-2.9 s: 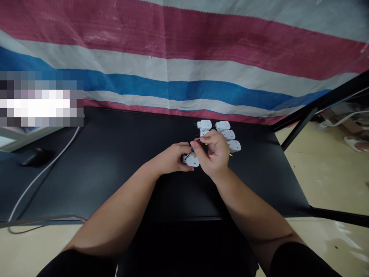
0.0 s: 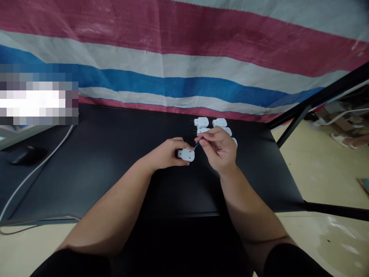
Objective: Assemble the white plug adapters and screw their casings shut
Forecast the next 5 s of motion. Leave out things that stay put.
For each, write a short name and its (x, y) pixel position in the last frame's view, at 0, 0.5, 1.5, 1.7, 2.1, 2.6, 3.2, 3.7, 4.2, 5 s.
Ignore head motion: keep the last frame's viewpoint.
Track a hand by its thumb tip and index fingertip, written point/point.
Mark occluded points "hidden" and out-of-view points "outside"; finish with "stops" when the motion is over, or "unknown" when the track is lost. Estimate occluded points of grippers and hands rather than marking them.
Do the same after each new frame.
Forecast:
white plug adapter: (186, 155) (187, 155) (169, 131) (167, 131) (168, 134) (167, 137) (168, 137) (166, 133) (168, 134) (169, 135)
small screwdriver: (198, 143) (198, 144) (195, 135) (193, 136) (193, 139) (192, 143) stops
left hand: (189, 165)/(194, 153) (189, 165)/(195, 154) (177, 131)/(177, 127) (172, 130)/(174, 127) (177, 133)/(175, 130) (178, 138)/(176, 133) (178, 138)/(177, 132) (175, 131)/(173, 129) (176, 132)/(175, 130) (181, 139)/(174, 131)
right hand: (201, 142)/(202, 138) (198, 143)/(202, 143) (202, 136)/(201, 133) (198, 138)/(197, 136) (196, 140)/(199, 139) (194, 145)/(197, 145) (195, 148)/(197, 147) (199, 142)/(200, 142) (197, 144)/(197, 143) (196, 141)/(197, 147)

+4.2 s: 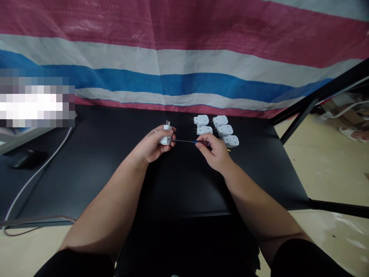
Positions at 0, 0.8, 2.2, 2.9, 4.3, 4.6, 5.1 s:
white plug adapter: (166, 135) (167, 135) (167, 134) (169, 135) hidden (119, 111) (114, 112)
small screwdriver: (193, 142) (192, 142) (193, 145) (194, 143) (181, 156) (179, 158) (179, 158)
left hand: (174, 132)/(174, 130) (180, 139)/(173, 131) (181, 136)/(172, 131) (176, 125)/(168, 133) unknown
right hand: (196, 144)/(196, 143) (195, 141)/(196, 147) (194, 144)/(197, 149) (193, 146)/(198, 148) (186, 156)/(188, 156) (188, 158)/(186, 162) (189, 156)/(188, 159)

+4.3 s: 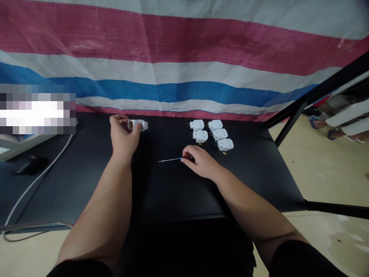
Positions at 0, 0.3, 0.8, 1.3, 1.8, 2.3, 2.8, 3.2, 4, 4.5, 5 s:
white plug adapter body: (200, 136) (200, 136) (200, 136) (200, 136) (190, 140) (178, 144) (179, 150) (169, 141) (175, 145) (175, 149) (177, 151)
white adapter casing cover: hidden hidden hidden hidden (192, 140) (183, 145) (186, 149) (186, 146) (185, 151) (184, 153) hidden
right hand: (183, 159)/(185, 160) (186, 162)/(184, 166) (186, 160)/(185, 163) (204, 141)/(203, 136) (191, 147)/(192, 133) (181, 154)/(179, 141) (185, 158)/(182, 145) (186, 154)/(189, 147) (182, 153)/(180, 145) (181, 156)/(182, 151) (182, 157)/(186, 153)

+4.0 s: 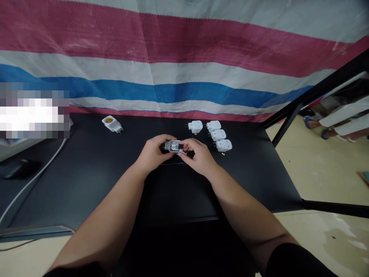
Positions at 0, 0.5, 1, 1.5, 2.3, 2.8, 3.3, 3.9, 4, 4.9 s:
left hand: (175, 152)/(177, 141) (175, 154)/(176, 149) (175, 155)/(179, 147) (176, 157)/(179, 148) (177, 154)/(178, 147) (176, 149)/(175, 141) (177, 149)/(175, 141) (180, 157)/(180, 143) (179, 158)/(180, 143) (173, 148)/(171, 137)
right hand: (180, 154)/(178, 146) (179, 157)/(180, 152) (181, 159)/(184, 154) (183, 158)/(185, 156) (181, 154)/(180, 151) (179, 155)/(182, 152) (178, 151)/(187, 150) (183, 147)/(183, 148) (183, 147)/(184, 150) (192, 156)/(190, 155)

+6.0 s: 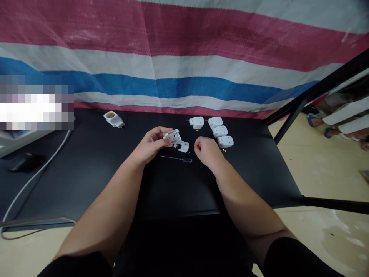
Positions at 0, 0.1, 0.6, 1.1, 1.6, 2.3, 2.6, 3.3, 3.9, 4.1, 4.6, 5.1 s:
white plug adapter body: (172, 137) (172, 137) (178, 142) (179, 143) (179, 142) (173, 136) (173, 136) (178, 142) stops
left hand: (173, 141)/(173, 131) (173, 141)/(173, 131) (178, 148)/(179, 136) (181, 153)/(183, 140) (181, 149)/(182, 138) (172, 139)/(172, 130) (172, 140)/(172, 130) (179, 149)/(181, 136) (182, 150)/(183, 136) stops
right hand: (197, 146)/(195, 148) (197, 145)/(194, 148) (186, 142)/(183, 144) (185, 146)/(190, 145) (185, 143)/(190, 144) (191, 154)/(188, 154) (191, 153)/(189, 155) (188, 142)/(186, 143) (187, 143)/(186, 145) (188, 144)/(187, 146) (183, 143)/(190, 140) (182, 144)/(188, 141)

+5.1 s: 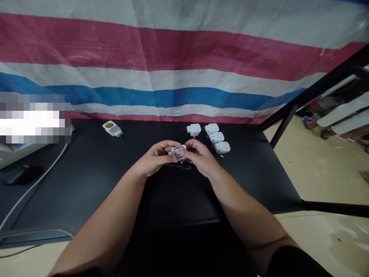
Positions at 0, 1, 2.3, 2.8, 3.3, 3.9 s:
white plug adapter body: (178, 152) (176, 146) (175, 148) (174, 152) (165, 143) (172, 151)
white adapter casing cover: (180, 158) (180, 158) (180, 158) (180, 158) (179, 153) (178, 147)
left hand: (178, 159)/(181, 146) (173, 150)/(175, 140) (176, 156)/(178, 143) (179, 162)/(179, 145) (172, 149)/(167, 138) (178, 157)/(174, 147)
right hand: (179, 152)/(185, 148) (179, 154)/(184, 149) (182, 149)/(184, 145) (180, 150)/(188, 148) (181, 158)/(178, 155) (182, 155)/(179, 149)

